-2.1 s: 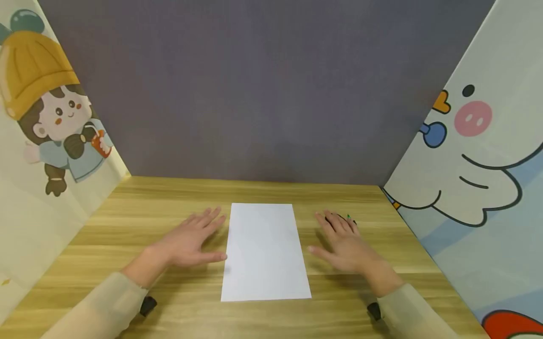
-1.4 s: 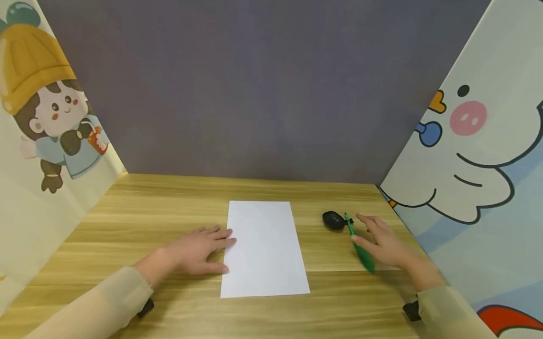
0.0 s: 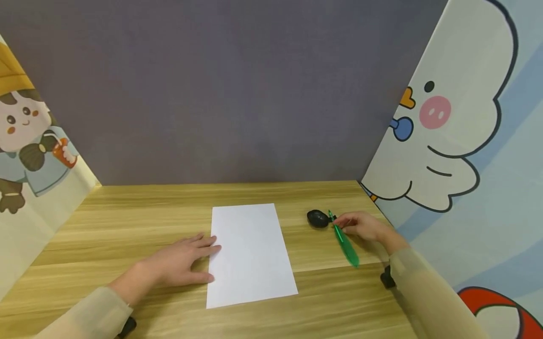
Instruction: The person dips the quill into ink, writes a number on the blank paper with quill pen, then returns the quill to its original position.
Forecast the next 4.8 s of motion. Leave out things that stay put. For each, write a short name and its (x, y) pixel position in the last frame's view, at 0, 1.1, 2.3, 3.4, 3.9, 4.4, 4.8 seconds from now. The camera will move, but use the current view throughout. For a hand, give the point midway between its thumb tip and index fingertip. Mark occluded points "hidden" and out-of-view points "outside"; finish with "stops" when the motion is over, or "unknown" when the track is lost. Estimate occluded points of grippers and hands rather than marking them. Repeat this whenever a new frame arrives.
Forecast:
green feather quill pen: (344, 240) (343, 241) (362, 220) (365, 208) (357, 210) (353, 211) (353, 212)
right hand: (341, 228) (339, 230) (350, 219) (348, 205) (342, 209) (337, 213) (337, 214)

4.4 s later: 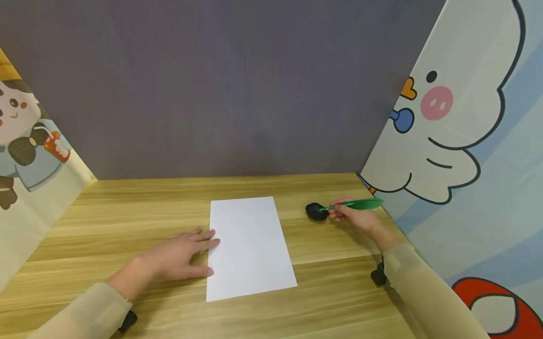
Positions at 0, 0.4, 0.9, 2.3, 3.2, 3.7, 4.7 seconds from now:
green feather quill pen: (352, 204) (352, 206) (351, 206) (304, 198) (279, 198) (274, 200) (271, 198)
right hand: (336, 207) (336, 208) (336, 207) (288, 198) (264, 201) (260, 202) (258, 202)

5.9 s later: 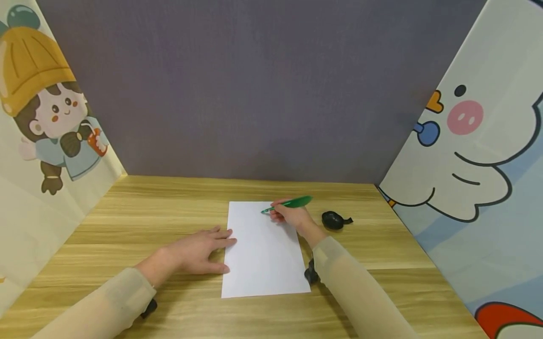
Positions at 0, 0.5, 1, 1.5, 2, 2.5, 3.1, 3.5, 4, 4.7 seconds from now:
green feather quill pen: (288, 204) (287, 205) (286, 206) (284, 208) (284, 209) (282, 211) (282, 212) (281, 215) (281, 218) (282, 222)
right hand: (274, 207) (273, 207) (272, 210) (271, 211) (269, 213) (268, 215) (267, 219) (266, 222) (266, 225) (267, 230)

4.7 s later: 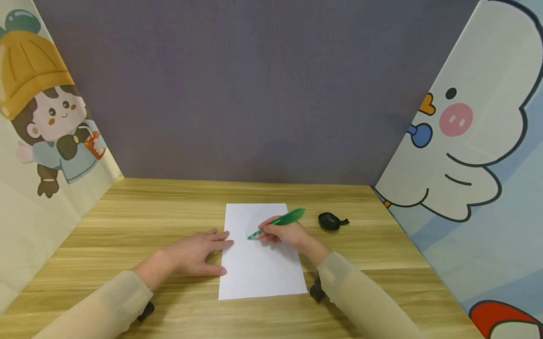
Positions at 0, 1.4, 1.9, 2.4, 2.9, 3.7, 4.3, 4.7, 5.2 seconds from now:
green feather quill pen: (277, 223) (280, 231) (282, 235) (288, 236) (294, 238) (302, 237) (307, 234) (308, 231) (309, 228)
right hand: (262, 231) (265, 240) (269, 245) (274, 248) (281, 249) (289, 247) (293, 244) (295, 240) (295, 236)

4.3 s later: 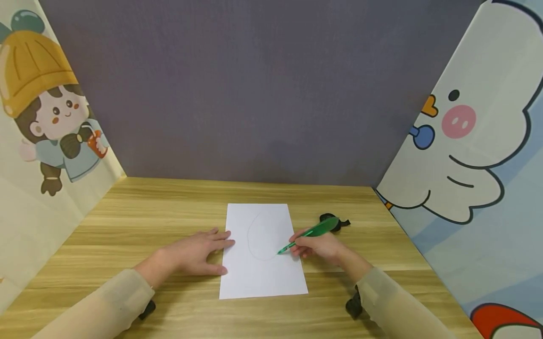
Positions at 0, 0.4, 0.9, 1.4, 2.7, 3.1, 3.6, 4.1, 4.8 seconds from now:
green feather quill pen: (309, 234) (310, 232) (310, 229) (310, 227) (305, 221) (302, 220) (299, 217) (294, 217) (288, 217)
right hand: (295, 244) (296, 241) (296, 237) (296, 235) (291, 225) (288, 224) (284, 222) (281, 222) (273, 223)

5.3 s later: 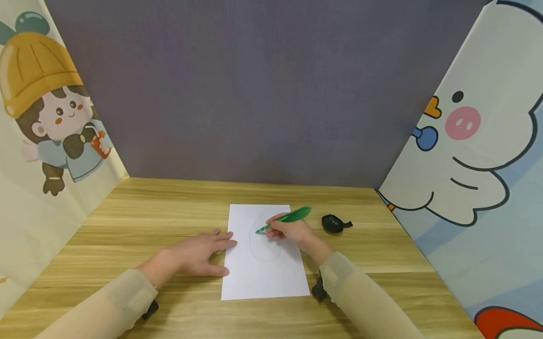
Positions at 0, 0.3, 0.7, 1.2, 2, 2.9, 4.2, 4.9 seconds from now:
green feather quill pen: (285, 219) (283, 220) (282, 222) (280, 224) (291, 218) (335, 213) (358, 218) (359, 234)
right hand: (270, 226) (268, 228) (267, 230) (266, 233) (276, 223) (319, 214) (358, 207) (358, 220)

